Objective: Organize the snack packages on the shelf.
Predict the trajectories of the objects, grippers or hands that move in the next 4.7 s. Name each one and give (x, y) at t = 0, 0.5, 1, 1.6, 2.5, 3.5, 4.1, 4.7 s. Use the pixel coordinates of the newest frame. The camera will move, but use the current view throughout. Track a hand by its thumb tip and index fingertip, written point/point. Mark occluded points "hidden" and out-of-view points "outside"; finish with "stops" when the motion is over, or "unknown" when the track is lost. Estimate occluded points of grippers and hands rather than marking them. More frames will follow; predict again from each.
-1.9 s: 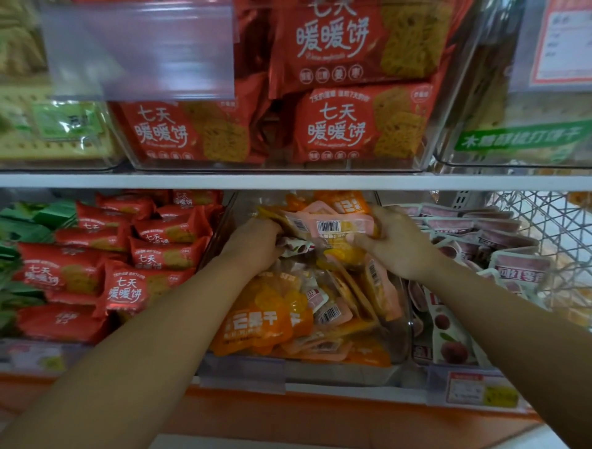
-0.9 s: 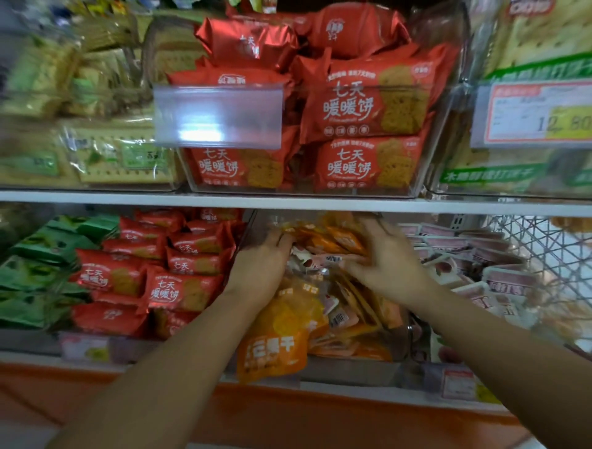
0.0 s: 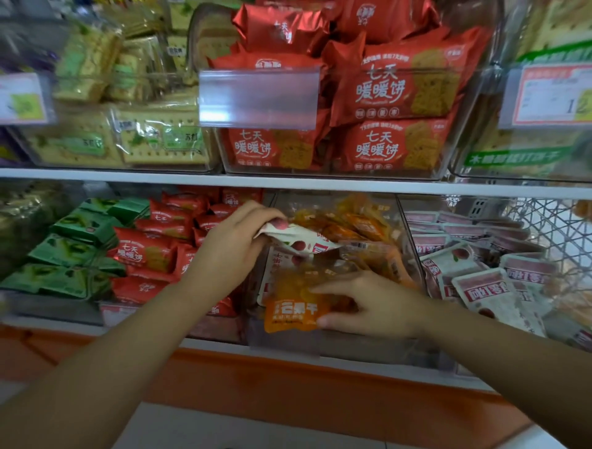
white and pink plum packet: (301, 239) (502, 269) (524, 270) (494, 265) stops
white and pink plum packet: hidden hidden hidden hidden hidden (327, 287) (324, 286) (310, 262)
bunch of orange dried mango packets: (298, 298) (304, 298) (304, 298) (302, 302) (299, 290) (316, 233) (302, 236) hidden
left hand: (261, 234)/(279, 214) (453, 260)/(478, 237) (442, 268)/(454, 252) (297, 284)/(297, 265) (306, 305)/(300, 264) (307, 249)/(316, 209) (277, 244)/(284, 224) (296, 270)/(287, 244)
right hand: (315, 319)/(303, 287) (491, 295)/(484, 251) (518, 334)/(505, 279) (309, 308)/(303, 267) (300, 266)/(313, 242) (331, 221)/(332, 206) (341, 280)/(337, 282) (317, 231)/(314, 239)

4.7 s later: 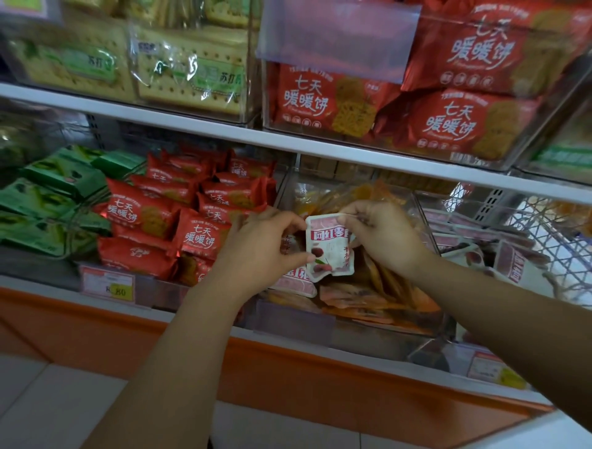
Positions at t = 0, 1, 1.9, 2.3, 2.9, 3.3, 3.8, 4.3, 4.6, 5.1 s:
white and pink plum packet: (329, 245) (295, 213) (451, 255) (532, 275) (468, 255) hidden hidden hidden hidden hidden
white and pink plum packet: (294, 280) (289, 268) outside (573, 295) (580, 296) (565, 288) (567, 313) stops
left hand: (315, 252)/(306, 223) (288, 217)/(279, 203) (441, 258)/(447, 240) (530, 274)/(518, 252) (558, 307)/(499, 255) (524, 286)/(518, 263) (271, 250)/(277, 233) (272, 252)/(280, 236) (275, 239)/(283, 226) (321, 246)/(333, 233)
right hand: (340, 214)/(335, 221) (290, 262)/(292, 244) (579, 290)/outside (555, 339)/(541, 307) (549, 328)/(547, 283) (529, 318)/(523, 277) (359, 297)/(341, 279) (315, 242)/(290, 197) (337, 197)/(324, 188) (435, 234)/(446, 225)

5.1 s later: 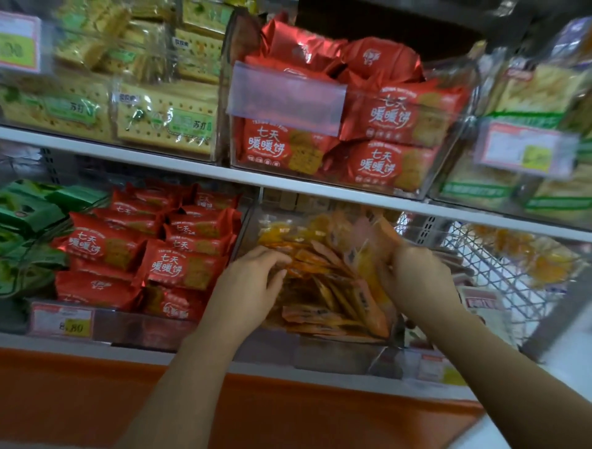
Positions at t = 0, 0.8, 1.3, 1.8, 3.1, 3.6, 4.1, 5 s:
orange dried mango packet: hidden hidden hidden hidden hidden (275, 241) (280, 242) (289, 233)
left hand: (284, 268)/(294, 256) (289, 260)/(284, 252) (301, 266)/(297, 251) (303, 269)/(298, 251) (352, 278)/(339, 245) (328, 279)/(333, 245) (322, 284)/(329, 251) (265, 221)/(266, 220)
right hand: (379, 253)/(387, 245) (342, 299)/(341, 274) (297, 240)/(293, 231) (304, 237)/(304, 240) (352, 275)/(347, 259) (293, 236)/(283, 230) (297, 236)/(297, 235) (297, 244)/(293, 230)

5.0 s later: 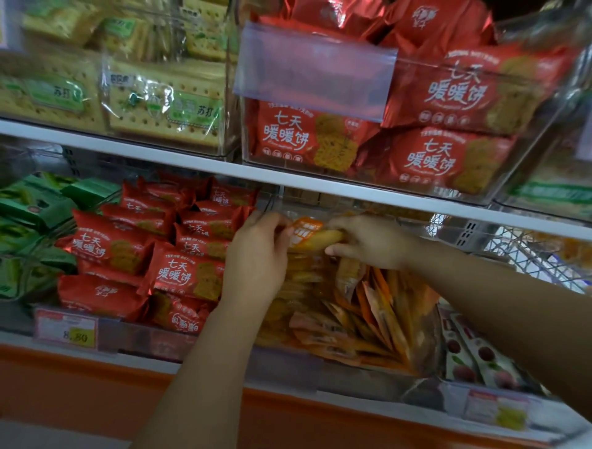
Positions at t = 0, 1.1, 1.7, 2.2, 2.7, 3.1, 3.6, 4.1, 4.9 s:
orange dried mango packet: (313, 236) (305, 235) (297, 238) (295, 238) (297, 231) stops
orange dried mango packet: hidden hidden hidden hidden hidden hidden (314, 283) (254, 268) (243, 265)
left hand: (286, 223)/(287, 221) (270, 264)/(279, 255) (264, 272)/(272, 270) (265, 274)/(271, 269) (333, 309)/(340, 291) (379, 298)/(362, 307) (288, 245)/(307, 252) (215, 239)/(233, 257) (207, 237)/(223, 258)
right hand: (322, 249)/(317, 232) (336, 226)/(323, 212) (300, 231)/(299, 234) (306, 244)/(295, 228) (379, 299)/(369, 294) (413, 323)/(392, 312) (415, 303)/(400, 296) (299, 324)/(285, 309) (357, 266)/(344, 271)

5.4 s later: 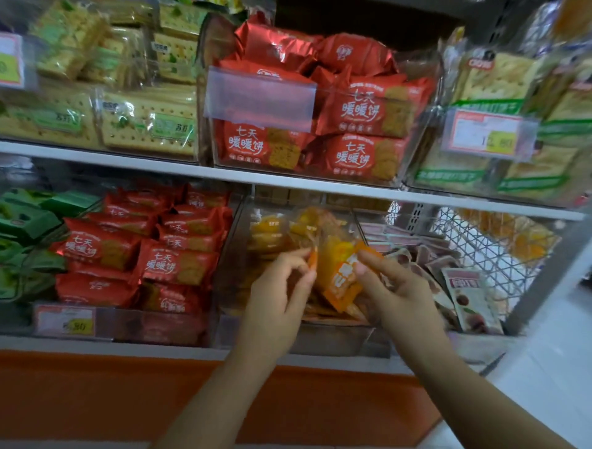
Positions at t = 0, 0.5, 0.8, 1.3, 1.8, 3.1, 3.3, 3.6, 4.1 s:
orange dried mango packet: (310, 257) (322, 287) (304, 275) (241, 264) (270, 280) (257, 265) (259, 271) (269, 278) (270, 280)
orange dried mango packet: (344, 270) (357, 285) (355, 263) hidden hidden hidden hidden hidden hidden
orange dried mango packet: hidden hidden hidden (362, 264) (377, 237) (333, 219) hidden hidden hidden
orange dried mango packet: hidden hidden hidden hidden hidden hidden (327, 251) (337, 273) (327, 268)
left hand: (317, 268)/(313, 280) (328, 295)/(342, 272) (310, 269)/(242, 223) (252, 255)/(244, 238) (267, 275)/(262, 252) (258, 255)/(217, 227) (257, 259)/(217, 229) (267, 265)/(243, 233) (257, 264)/(240, 234)
right hand: (356, 267)/(353, 250) (337, 300)/(346, 266) (344, 276)/(354, 248) (359, 249)/(371, 229) (395, 238)/(399, 245) (349, 222)/(347, 225) (352, 256)/(349, 249) (381, 265)/(363, 265) (343, 249)/(355, 250)

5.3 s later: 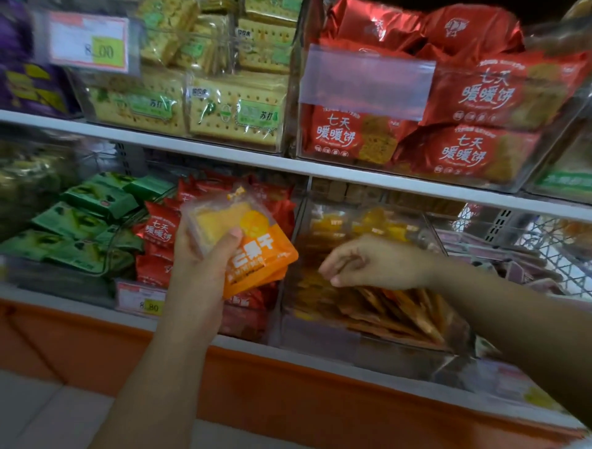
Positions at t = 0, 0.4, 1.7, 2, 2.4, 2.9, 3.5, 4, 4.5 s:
orange dried mango packet: (246, 248) (247, 243) (340, 236) (345, 249) (339, 252) (331, 259) (318, 261) (320, 263) (320, 268)
orange dried mango packet: (240, 239) (242, 236) (345, 234) (350, 252) (341, 253) (333, 261) (318, 263) (320, 265) (320, 270)
left hand: (237, 230)/(210, 202) (239, 226)/(210, 199) (346, 243)/(334, 201) (343, 264)/(335, 221) (332, 263)/(331, 215) (326, 268)/(317, 227) (295, 269)/(299, 241) stops
right hand: (329, 282)/(317, 273) (317, 302)/(303, 269) unknown

